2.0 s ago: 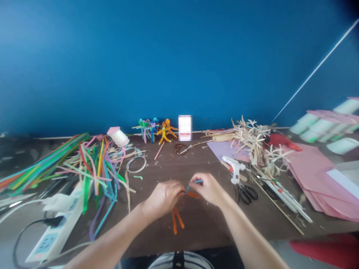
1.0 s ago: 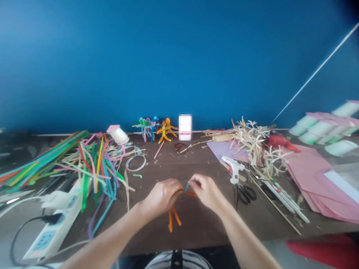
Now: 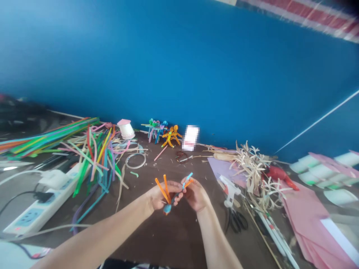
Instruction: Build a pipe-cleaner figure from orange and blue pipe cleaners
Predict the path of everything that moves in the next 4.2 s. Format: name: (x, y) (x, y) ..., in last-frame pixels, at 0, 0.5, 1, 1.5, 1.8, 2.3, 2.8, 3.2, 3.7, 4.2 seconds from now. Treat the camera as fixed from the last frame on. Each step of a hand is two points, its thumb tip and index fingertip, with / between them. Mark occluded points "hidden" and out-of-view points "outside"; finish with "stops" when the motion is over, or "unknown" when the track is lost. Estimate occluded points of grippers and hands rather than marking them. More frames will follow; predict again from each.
orange and blue pipe-cleaner figure: (171, 199) (177, 186) (178, 193) (170, 196) (169, 199) (169, 201) (174, 195) (168, 198) stops
left hand: (183, 189)/(184, 192) (182, 179)/(182, 184) (179, 180)/(182, 180) (175, 184)/(175, 189) (179, 187)/(181, 190) (183, 190)/(181, 193) (179, 179)/(180, 182) (175, 185)/(173, 189) (181, 181)/(184, 183) (175, 182)/(174, 186)
right hand: (186, 182)/(184, 183) (183, 180)/(183, 182) (182, 185)/(180, 184) (184, 185)/(183, 188) (186, 183)/(188, 187) (185, 183)/(187, 187) (181, 185)/(181, 188) (185, 186)/(182, 189) (186, 184)/(188, 188) (183, 186)/(181, 192)

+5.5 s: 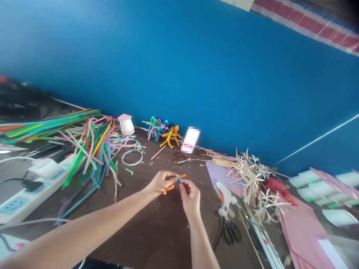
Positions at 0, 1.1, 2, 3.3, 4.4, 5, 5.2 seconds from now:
orange and blue pipe-cleaner figure: (171, 185) (167, 187) (159, 199) (159, 198) (164, 189) (160, 190) (158, 193)
left hand: (180, 179)/(180, 179) (175, 184)/(177, 186) (174, 187)/(176, 188) (175, 184)/(175, 185) (173, 187)/(170, 191) (167, 189)/(167, 193) (165, 189)/(165, 193)
right hand: (181, 184)/(179, 182) (178, 188)/(179, 180) (179, 186)/(179, 194) (179, 187)/(176, 187) (175, 190)/(173, 186) (175, 191)/(169, 190) (172, 193)/(168, 193)

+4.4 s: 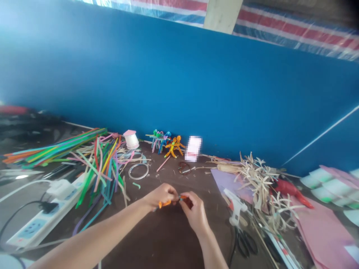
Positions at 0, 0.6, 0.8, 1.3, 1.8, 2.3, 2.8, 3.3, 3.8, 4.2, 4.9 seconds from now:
orange and blue pipe-cleaner figure: (171, 201) (168, 202) (166, 205) (164, 206) (164, 210) (164, 209) (161, 211) (161, 207) (165, 209) (164, 207) (159, 212)
left hand: (180, 198)/(177, 203) (175, 200)/(175, 205) (172, 201)/(173, 205) (170, 202)/(170, 207) (174, 201)/(174, 205) (176, 199)/(178, 201) (178, 197)/(174, 202) (177, 204)/(182, 201) (179, 196)/(182, 197) (178, 196)/(177, 197) (176, 200)/(171, 203)
right hand: (182, 201)/(180, 197) (182, 203)/(177, 201) (179, 205)/(176, 205) (177, 206)/(175, 208) (178, 204)/(179, 206) (179, 203)/(180, 205) (180, 202)/(181, 205) (181, 200)/(184, 206) (183, 197)/(184, 201) (184, 200)/(180, 197) (182, 203)/(179, 205)

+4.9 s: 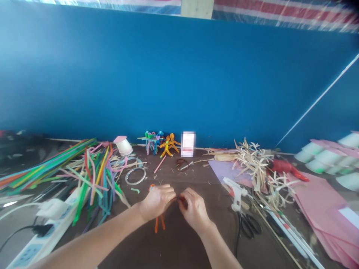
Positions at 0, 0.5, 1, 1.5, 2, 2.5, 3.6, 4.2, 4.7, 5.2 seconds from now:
orange and blue pipe-cleaner figure: (160, 213) (162, 212) (165, 208) (166, 210) (166, 202) stops
long light-blue pipe cleaner: (108, 213) (108, 213) (108, 213) (108, 213) (108, 213) (108, 211) hidden (177, 225) (187, 224) (240, 234)
left hand: (176, 197)/(172, 202) (177, 199)/(171, 203) (176, 196)/(178, 195) (175, 198)/(177, 200) (151, 178)/(154, 176) (105, 198)/(110, 202) unknown
right hand: (183, 200)/(180, 202) (184, 202)/(182, 203) (183, 198)/(179, 195) (182, 197)/(181, 201) (187, 196)/(184, 191) (189, 193)/(186, 193) (191, 187)/(189, 187) (199, 181)/(194, 183) (212, 180)/(208, 182) (209, 179)/(205, 179)

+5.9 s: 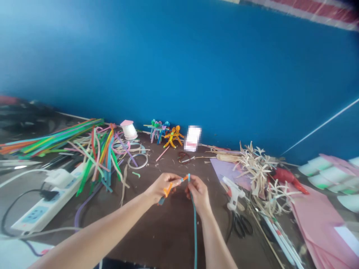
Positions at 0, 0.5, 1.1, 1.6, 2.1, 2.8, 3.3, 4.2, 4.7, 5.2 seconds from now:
orange and blue pipe-cleaner figure: (171, 187) (169, 194) (168, 193) (170, 197) (172, 201) stops
right hand: (188, 182)/(187, 177) (183, 187)/(180, 186) (183, 189)/(177, 187) (181, 186)/(180, 192) (182, 184)/(181, 191) (183, 184)/(181, 188) (183, 183)/(181, 189) (183, 183)/(183, 188) (183, 186)/(183, 189) (182, 186)/(181, 187)

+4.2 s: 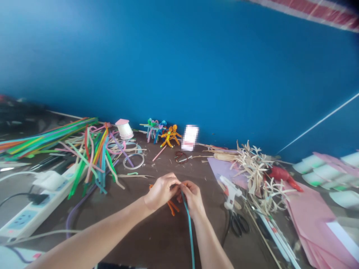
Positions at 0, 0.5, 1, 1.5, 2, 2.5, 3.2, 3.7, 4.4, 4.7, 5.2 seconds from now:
orange and blue pipe-cleaner figure: (171, 200) (171, 201) (170, 201) (169, 200) (169, 202) (169, 201) (162, 195) stops
white hot glue gun: (231, 191) (231, 191) (231, 191) (231, 191) (231, 191) (231, 191) (231, 191) (232, 191) (197, 187) (198, 186) (221, 184)
left hand: (177, 185)/(182, 187) (178, 186)/(182, 186) (176, 185)/(180, 185) (177, 185)/(179, 185) (178, 185)/(180, 186) (179, 185)/(181, 187) (176, 181)/(176, 182) (174, 181)/(173, 181) stops
right hand: (180, 183)/(180, 188) (180, 186)/(180, 189) (179, 186)/(178, 188) (179, 185)/(179, 187) (180, 187)/(179, 188) (181, 186)/(180, 189) (191, 190)/(189, 188) (228, 193)/(233, 200) (200, 201)/(201, 194) (200, 200)/(202, 194) (221, 193)/(223, 192)

